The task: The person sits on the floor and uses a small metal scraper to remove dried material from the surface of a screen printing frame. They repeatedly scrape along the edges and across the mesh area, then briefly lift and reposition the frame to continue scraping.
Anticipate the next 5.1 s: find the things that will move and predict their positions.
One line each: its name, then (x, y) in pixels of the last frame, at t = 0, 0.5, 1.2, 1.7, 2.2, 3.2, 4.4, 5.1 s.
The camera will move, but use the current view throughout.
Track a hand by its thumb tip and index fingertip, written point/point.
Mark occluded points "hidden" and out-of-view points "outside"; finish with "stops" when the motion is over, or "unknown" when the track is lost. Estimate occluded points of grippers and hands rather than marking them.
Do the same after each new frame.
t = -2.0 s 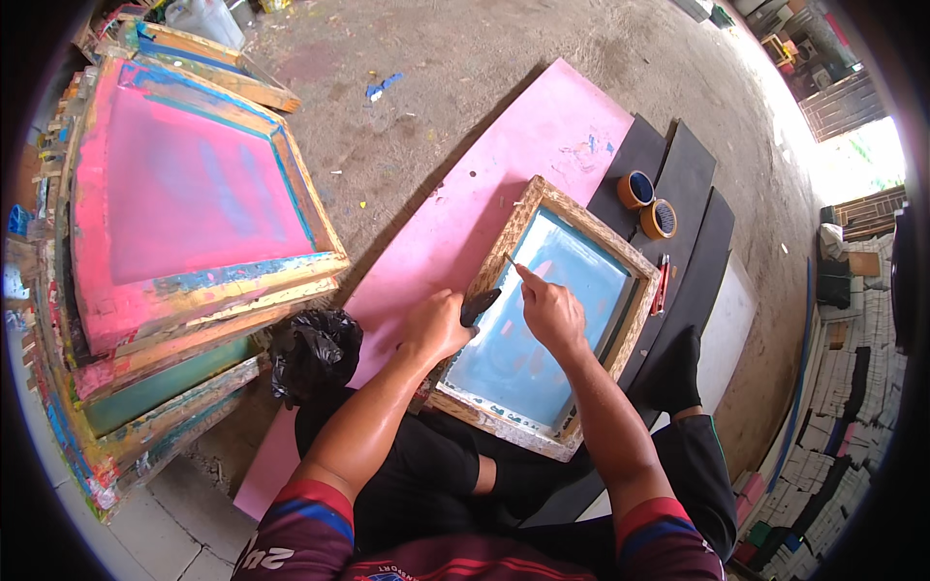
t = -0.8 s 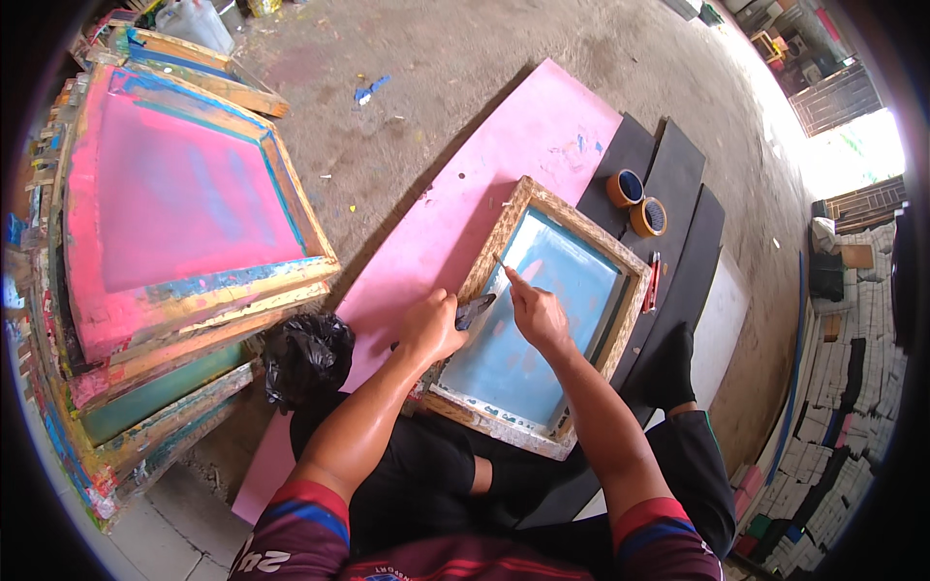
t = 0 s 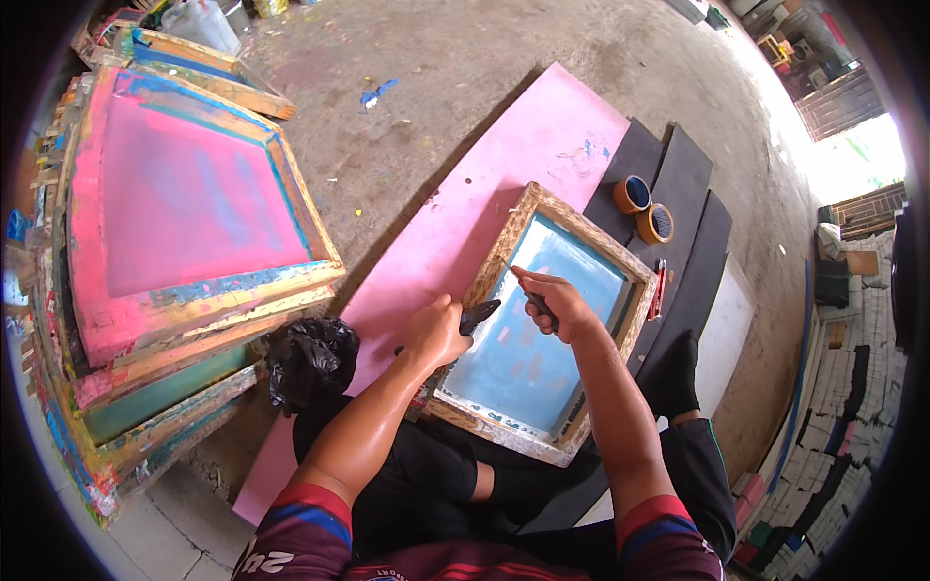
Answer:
right hand: (527, 281)/(514, 272) (525, 301)/(520, 281) (519, 304)/(515, 286) (518, 295)/(518, 277) (522, 295)/(518, 274) (525, 297)/(519, 277) (523, 297)/(521, 281) (522, 306)/(517, 284)

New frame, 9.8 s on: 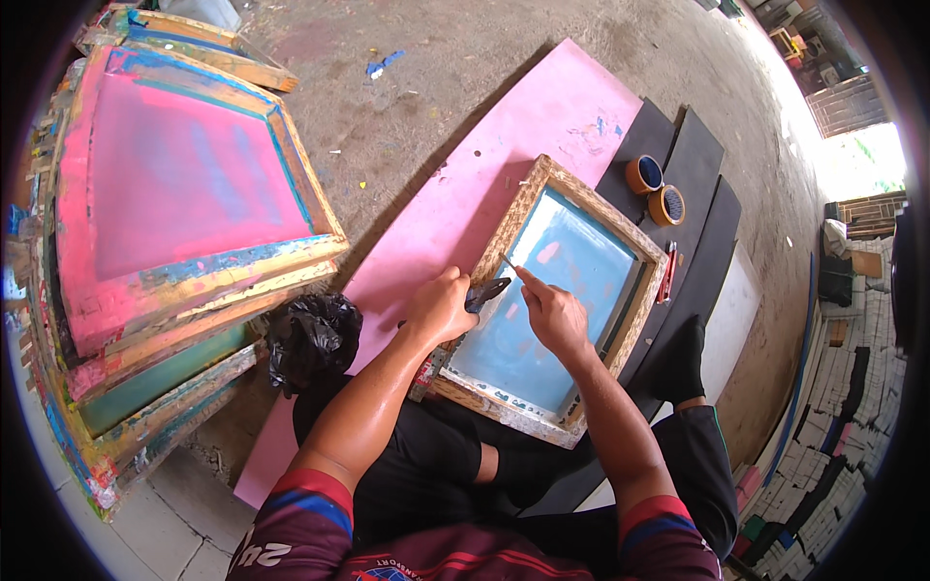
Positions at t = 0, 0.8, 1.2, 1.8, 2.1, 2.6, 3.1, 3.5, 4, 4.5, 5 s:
right hand: (526, 291)/(521, 270) (521, 285)/(518, 266) (520, 285)/(516, 265) (529, 271)/(512, 265) (528, 289)/(522, 268) (525, 296)/(519, 274) (522, 289)/(513, 267) (521, 279)/(516, 258) (526, 286)/(520, 268) (522, 293)/(518, 272) (526, 285)/(518, 264)

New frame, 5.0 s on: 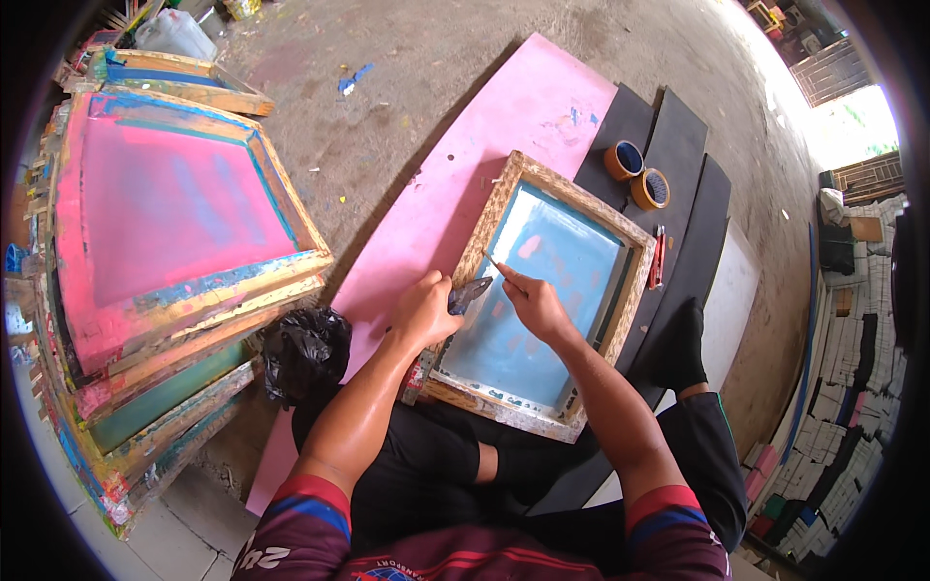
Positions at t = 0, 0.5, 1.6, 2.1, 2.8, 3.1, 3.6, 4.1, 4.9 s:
right hand: (509, 282)/(500, 262) (505, 276)/(500, 252) (495, 299)/(490, 280) (499, 292)/(491, 271) (504, 293)/(498, 276) (507, 295)/(499, 275) (500, 306)/(491, 276) (504, 299)/(498, 279) (501, 284)/(493, 261)

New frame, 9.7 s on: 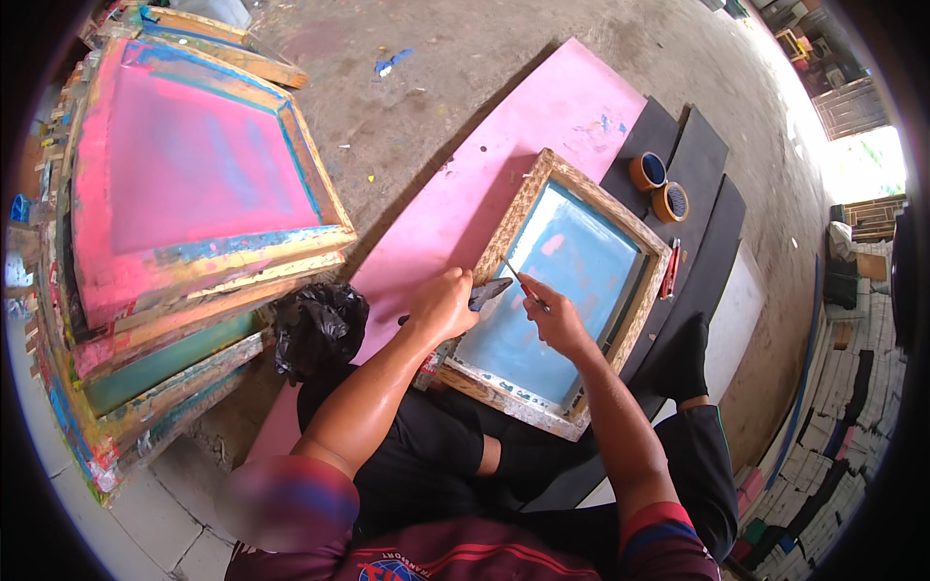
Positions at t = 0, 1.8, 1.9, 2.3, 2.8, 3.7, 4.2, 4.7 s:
right hand: (527, 302)/(523, 274) (525, 302)/(519, 282) (524, 303)/(518, 282) (521, 295)/(516, 269) (523, 299)/(518, 272) (531, 289)/(520, 268) (528, 284)/(517, 269) (528, 281)/(519, 270)

